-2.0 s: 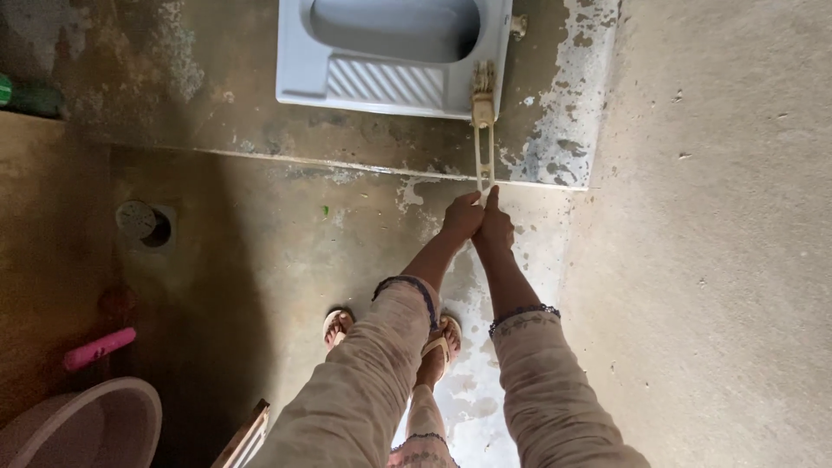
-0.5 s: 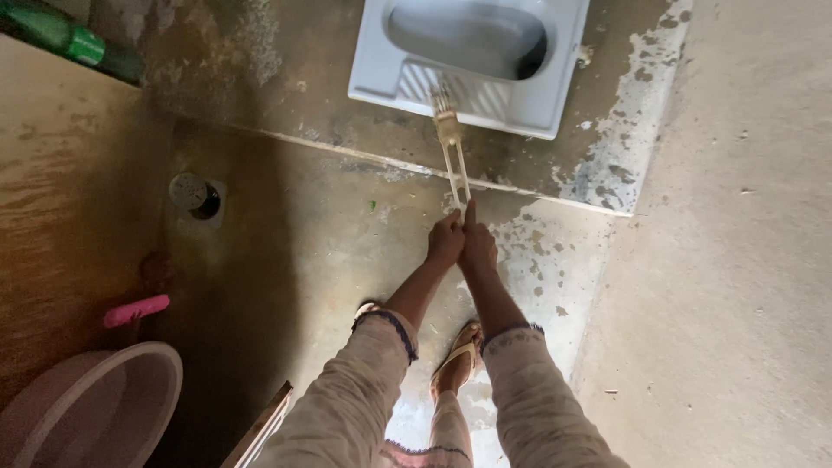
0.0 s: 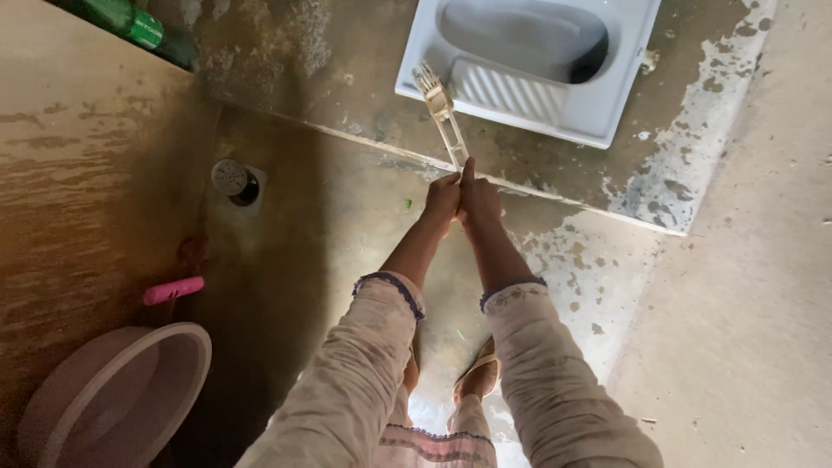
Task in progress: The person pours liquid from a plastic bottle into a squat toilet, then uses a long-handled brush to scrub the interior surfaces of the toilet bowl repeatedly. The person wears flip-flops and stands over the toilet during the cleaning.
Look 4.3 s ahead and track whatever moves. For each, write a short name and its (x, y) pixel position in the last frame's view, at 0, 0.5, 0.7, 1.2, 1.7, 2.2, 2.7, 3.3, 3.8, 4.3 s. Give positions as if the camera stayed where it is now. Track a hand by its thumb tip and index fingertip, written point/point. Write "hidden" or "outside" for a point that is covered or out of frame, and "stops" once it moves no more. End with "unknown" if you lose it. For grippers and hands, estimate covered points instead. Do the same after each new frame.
cream long-handled toilet brush: (446, 122) (447, 110) (459, 133) (510, 120) (564, 138) (595, 155) (598, 168) (635, 125) (660, 61) outside
left hand: (458, 187)/(461, 173) (454, 167)/(457, 171) (467, 212)/(466, 198) (515, 192)/(513, 180) (547, 215)/(546, 201) (571, 221)/(571, 211) (579, 231)/(578, 221) (610, 197)/(611, 190) (647, 133)/(642, 130) (654, 81)/(645, 74)
right hand: (459, 206)/(473, 156) (449, 191)/(474, 149) (459, 227)/(483, 184) (507, 194)/(533, 167) (558, 205)/(550, 221) (564, 222)/(596, 203) (577, 231)/(602, 220) (601, 206)/(640, 178) (655, 122)/(641, 145) (683, 51)/(639, 86)

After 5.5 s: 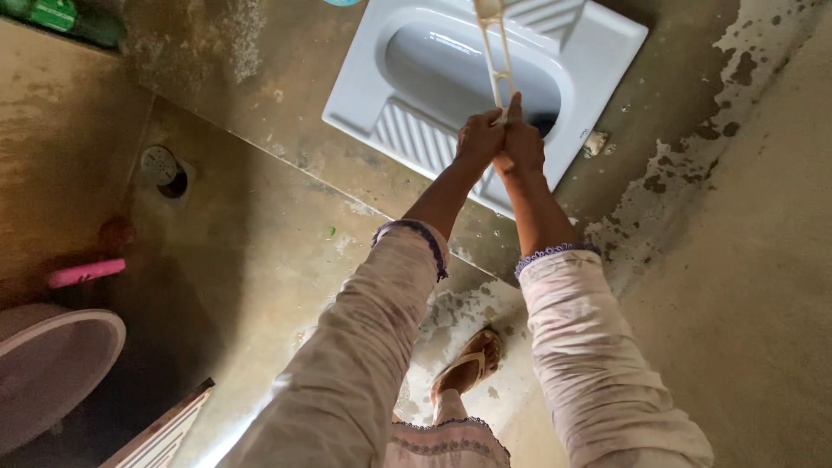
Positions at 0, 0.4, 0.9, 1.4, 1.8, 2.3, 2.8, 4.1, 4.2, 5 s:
cream long-handled toilet brush: (494, 43) (514, 47) (468, 47) (480, 90) (548, 139) (540, 205) (512, 206) (372, 153) (385, 159) (358, 160)
left hand: (502, 120)/(497, 108) (498, 136)/(499, 121) (481, 125)/(478, 108) (510, 163)/(503, 144) (559, 228)/(556, 207) (565, 249)/(548, 233) (538, 262)/(508, 233) (405, 213)/(398, 190) (420, 220)/(410, 193) (389, 225)/(383, 203)
right hand: (493, 132)/(525, 90) (494, 122)/(508, 131) (479, 135)/(501, 86) (510, 168)/(518, 130) (550, 230)/(578, 198) (563, 271)/(570, 255) (534, 273)/(531, 262) (398, 236)/(402, 228) (401, 246)/(406, 240) (380, 238)/(391, 230)

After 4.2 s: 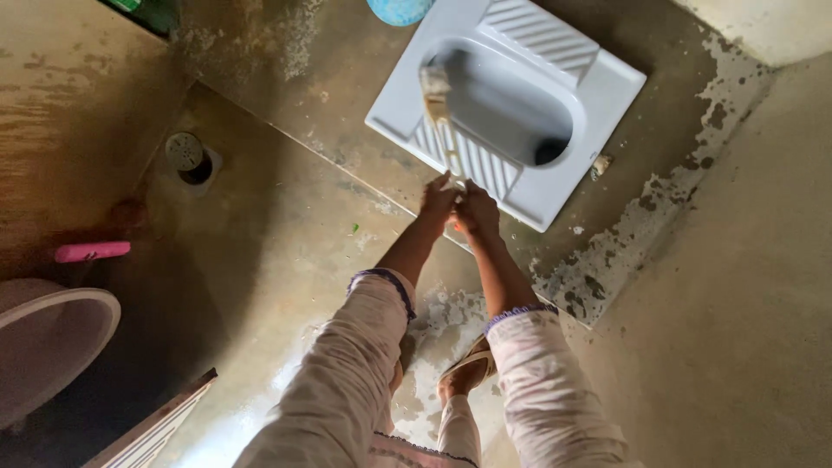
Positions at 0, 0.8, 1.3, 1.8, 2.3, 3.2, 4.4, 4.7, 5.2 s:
cream long-handled toilet brush: (442, 127) (420, 124) (415, 174) (402, 181) (404, 193) (392, 139) outside outside outside
left hand: (459, 190)/(449, 169) (434, 188)/(428, 171) (419, 226)/(419, 213) (417, 233)/(410, 211) (426, 247)/(417, 223) (400, 193)/(393, 177) (436, 47)/(436, 32) (441, 31)/(445, 17) (406, 35)/(421, 23)
right hand: (453, 197)/(456, 195) (433, 190)/(440, 188) (410, 250)/(423, 244) (411, 244)/(423, 245) (426, 260)/(432, 266) (390, 195)/(398, 185) (430, 25)/(438, 27) (435, 2)/(441, 11) (391, 13)/(413, 15)

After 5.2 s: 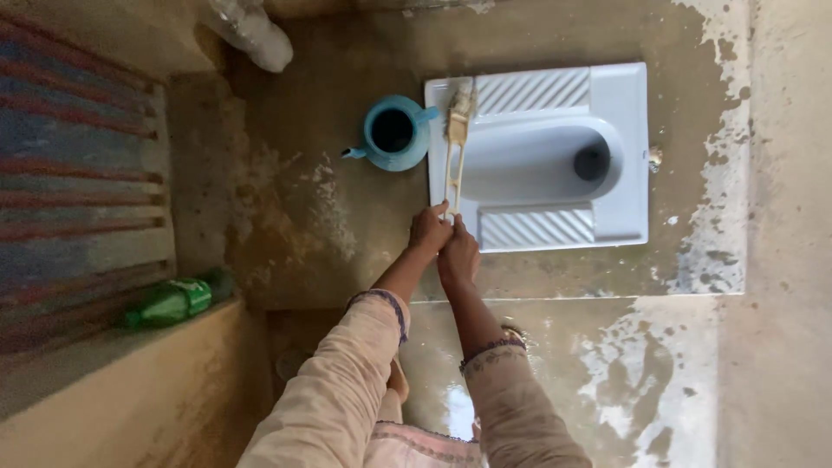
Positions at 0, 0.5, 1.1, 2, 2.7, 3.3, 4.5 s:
cream long-handled toilet brush: (456, 151) (462, 143) (478, 170) (527, 172) (605, 203) stops
left hand: (446, 219)/(445, 199) (453, 206)/(452, 188) (455, 229)/(457, 211) (500, 222)/(502, 213) (605, 237)/(607, 248) (604, 245)/(604, 256) (592, 246)/(597, 242)
right hand: (445, 226)/(454, 211) (458, 214)/(461, 208) (450, 240)/(462, 228) (506, 221)/(506, 215) (620, 230)/(611, 241) (611, 241)/(601, 252) (623, 238)/(598, 242)

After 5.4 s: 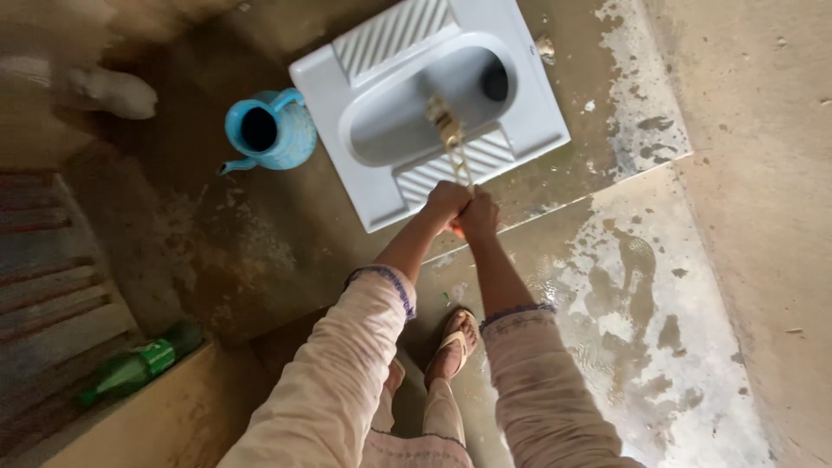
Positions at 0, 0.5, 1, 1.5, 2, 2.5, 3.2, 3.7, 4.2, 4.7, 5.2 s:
cream long-handled toilet brush: (452, 147) (407, 179) (449, 177) (501, 164) (521, 183) (473, 213) (471, 219) (423, 235) (437, 207) (387, 222) (480, 171)
left hand: (468, 195)/(471, 203) (442, 231)/(439, 223) (466, 246)/(464, 230) (513, 242)/(510, 222) (509, 257)/(510, 234) (447, 292)/(458, 268) (442, 276)/(446, 272) (408, 296)/(414, 309) (426, 262)/(433, 267) (392, 270)/(399, 282) (473, 230)/(479, 237)
right hand: (454, 207)/(469, 193) (430, 242)/(439, 226) (478, 233)/(458, 254) (520, 229)/(512, 236) (522, 247)/(512, 250) (446, 288)/(465, 273) (441, 282)/(466, 270) (408, 304)/(432, 283) (448, 259)/(433, 263) (399, 273)/(410, 273) (500, 222)/(478, 233)

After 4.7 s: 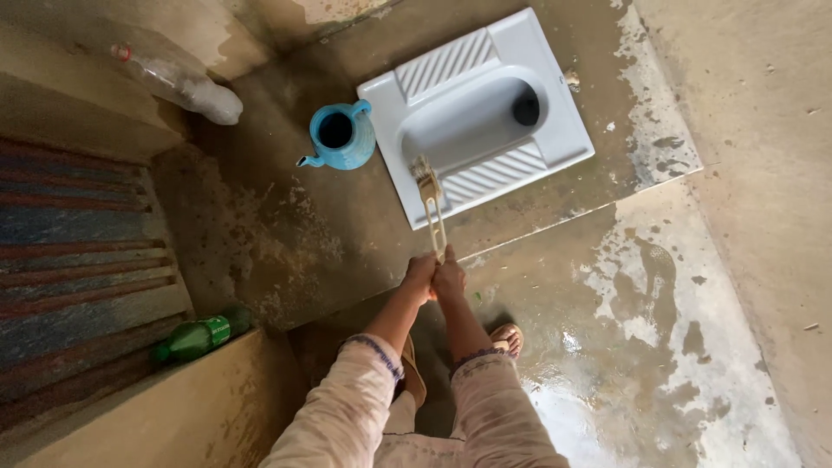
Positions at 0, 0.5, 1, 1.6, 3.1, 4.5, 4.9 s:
cream long-handled toilet brush: (432, 208) (513, 160) (494, 157) (500, 126) (494, 98) (467, 117) (422, 164)
left hand: (433, 251)/(439, 262) (507, 212)/(511, 218) (498, 203)/(504, 208) (509, 154)/(506, 163) (493, 124)/(499, 131) (459, 149)/(466, 153) (430, 186)/(436, 187)
right hand: (441, 249)/(448, 256) (531, 199)/(510, 214) (511, 201)/(508, 205) (498, 165)/(494, 165) (491, 137)/(491, 129) (463, 155)/(466, 147) (432, 191)/(437, 173)

